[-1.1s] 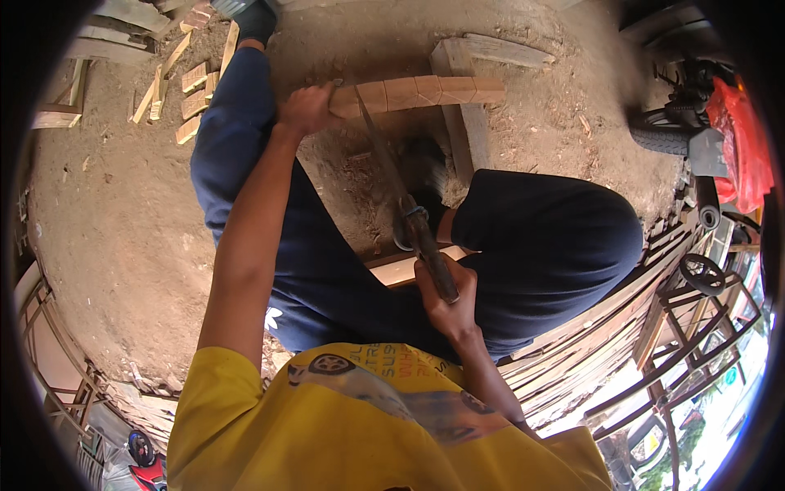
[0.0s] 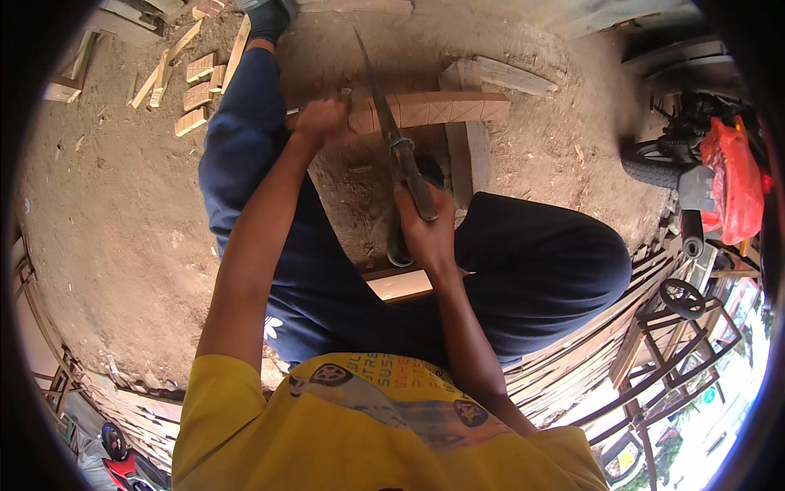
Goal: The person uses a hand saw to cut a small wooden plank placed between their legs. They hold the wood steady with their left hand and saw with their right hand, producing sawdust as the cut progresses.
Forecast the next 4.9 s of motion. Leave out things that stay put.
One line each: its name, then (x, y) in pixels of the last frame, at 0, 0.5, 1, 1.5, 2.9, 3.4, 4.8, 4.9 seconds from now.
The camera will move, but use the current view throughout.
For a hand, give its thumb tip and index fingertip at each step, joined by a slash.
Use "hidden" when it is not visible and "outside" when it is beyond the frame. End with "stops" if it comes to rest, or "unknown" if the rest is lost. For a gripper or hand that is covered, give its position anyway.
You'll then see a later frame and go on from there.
long wooden plank with cut marks: (402, 109) (409, 97) (401, 100) (395, 104) (381, 105) (383, 106) (378, 115) (379, 117)
left hand: (350, 135)/(342, 107) (357, 125)/(348, 98) (354, 121)/(351, 90) (344, 122)/(343, 88) (251, 178)/(240, 165) (261, 179)/(244, 160) (270, 156)/(239, 144) (271, 158)/(239, 147)
right hand: (400, 189)/(400, 204) (402, 194)/(401, 205) (396, 205)/(397, 215) (388, 208)/(389, 221) (393, 200)/(395, 212) (392, 203)/(394, 216) (398, 223)/(401, 236) (399, 224)/(402, 237)

